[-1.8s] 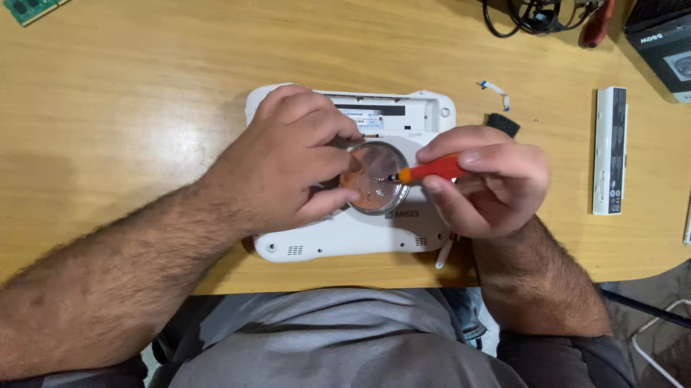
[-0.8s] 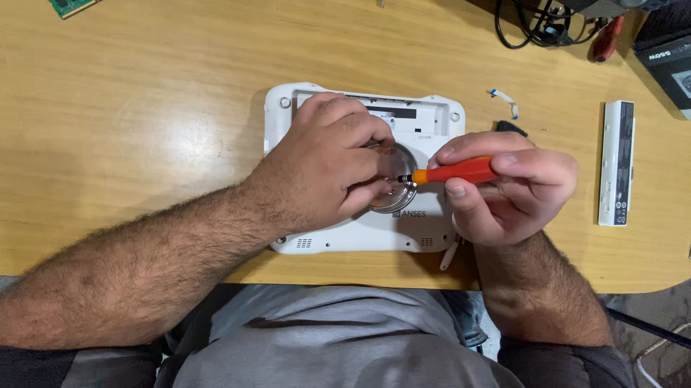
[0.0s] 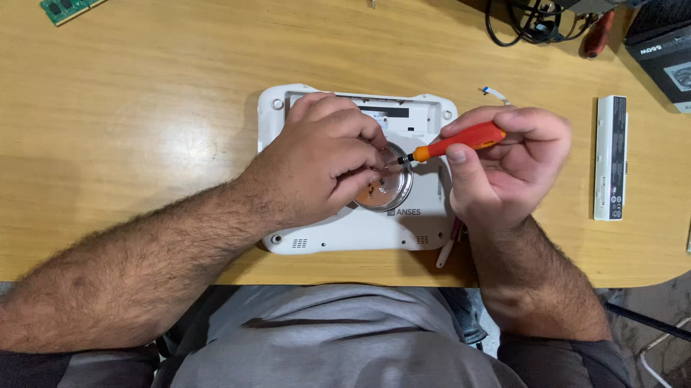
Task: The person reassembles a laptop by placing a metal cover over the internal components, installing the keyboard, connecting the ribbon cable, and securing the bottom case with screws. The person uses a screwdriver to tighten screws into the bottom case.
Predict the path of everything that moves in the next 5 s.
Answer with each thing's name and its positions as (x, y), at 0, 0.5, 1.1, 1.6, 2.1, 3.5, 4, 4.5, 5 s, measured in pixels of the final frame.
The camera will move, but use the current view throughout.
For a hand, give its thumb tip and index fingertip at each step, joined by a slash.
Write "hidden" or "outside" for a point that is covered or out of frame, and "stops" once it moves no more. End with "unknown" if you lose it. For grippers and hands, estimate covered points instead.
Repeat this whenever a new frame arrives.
red and orange screwdriver: (453, 143) (458, 145) (455, 154) (436, 160) (435, 157) (464, 167) (465, 192) (467, 197) (464, 206)
small metal screw: hidden hidden hidden hidden hidden (384, 163) (378, 176) stops
left hand: (377, 169)/(376, 175) (359, 169)/(380, 161) (381, 166)/(373, 170) (353, 155)/(352, 166) (357, 165)/(358, 174) (371, 164)/(377, 161) (375, 175)/(379, 164) (375, 177)/(376, 166) (377, 173)/(373, 166)
right hand: (456, 144)/(506, 124) (460, 144)/(510, 125) (455, 157)/(505, 137) (428, 165)/(461, 142) (427, 160)/(462, 139) (471, 178)/(526, 167) (480, 209)/(541, 204) (479, 216)/(539, 214) (465, 226)/(532, 232)

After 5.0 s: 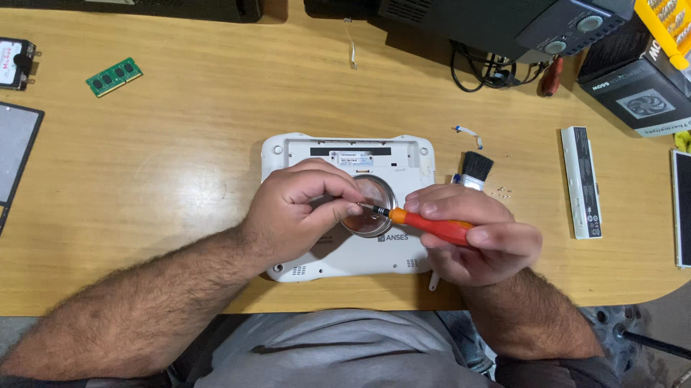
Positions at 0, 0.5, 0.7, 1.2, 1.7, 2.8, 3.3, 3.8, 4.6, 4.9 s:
red and orange screwdriver: (428, 225) (427, 227) (427, 228) (385, 271) (286, 273) (246, 275) (258, 269) (256, 268) stops
small metal screw: (361, 204) (345, 227) (338, 236) (322, 261) (252, 270) hidden (247, 271) stops
left hand: (360, 203)/(357, 198) (362, 209)/(363, 209) (362, 211)/(365, 211) (311, 172)/(305, 158) (305, 168)/(293, 164) stops
right hand: (432, 242)/(480, 241) (422, 243)/(474, 236) (420, 244)/(474, 234) (384, 291)/(435, 276) (287, 291)/(303, 277) (265, 289)/(247, 278) (265, 291)/(259, 271) (266, 288)/(261, 268) (265, 292)/(259, 280) (280, 267)/(263, 264)

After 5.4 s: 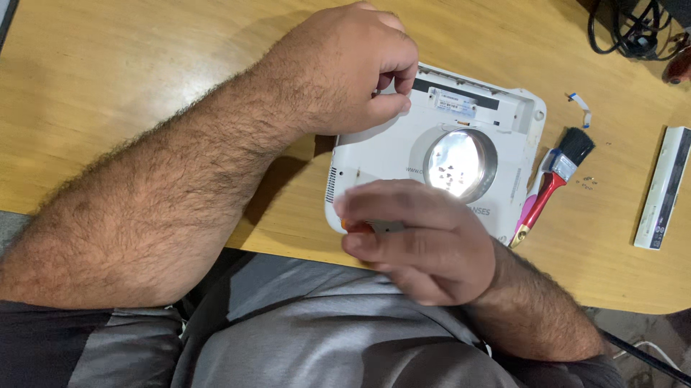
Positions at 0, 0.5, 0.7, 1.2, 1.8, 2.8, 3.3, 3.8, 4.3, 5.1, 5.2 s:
red and orange screwdriver: (355, 226) (370, 235) (368, 243) hidden hidden (362, 232) hidden hidden hidden (369, 225) (373, 223)
left hand: (402, 104)/(393, 94) (402, 99)/(393, 94) (402, 99)/(397, 95) (410, 92)/(399, 86) (410, 91)/(398, 88) (412, 97)/(398, 90) stops
right hand: (374, 266)/(349, 242) (345, 282)/(362, 260) (357, 261)/(369, 253) (359, 263)/(369, 238) (356, 258)/(357, 249) (361, 253)/(353, 247) (355, 257)/(380, 238) (342, 274)/(366, 250) (374, 247)/(379, 247) (360, 240)/(368, 243) (358, 236)/(369, 241)

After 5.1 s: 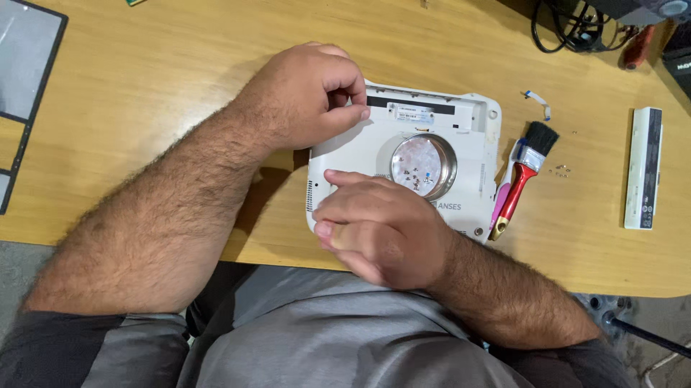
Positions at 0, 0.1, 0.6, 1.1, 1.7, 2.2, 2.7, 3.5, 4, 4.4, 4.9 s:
red and orange screwdriver: (327, 221) (331, 220) (335, 224) (329, 238) (554, 205) (469, 170) (472, 166) (469, 179) (460, 181) (502, 180) (507, 179)
left hand: (366, 114)/(355, 113) (365, 114)/(355, 111) (365, 113)/(354, 111) (366, 113)/(354, 111) (365, 103)/(358, 103) (397, 187)/(409, 161) (398, 183)/(402, 165) (397, 179)/(401, 164) (398, 178)/(400, 165) (418, 202)/(428, 174) (431, 191)/(423, 184)
right hand: (324, 236)/(325, 235) (322, 233)/(326, 234) (321, 235)/(326, 237) (320, 253)/(323, 240) (518, 219)/(608, 206) (475, 187)/(492, 170) (478, 180)/(499, 162) (473, 193)/(492, 180) (464, 194)/(475, 185) (515, 198)/(544, 177) (523, 194)/(560, 176)

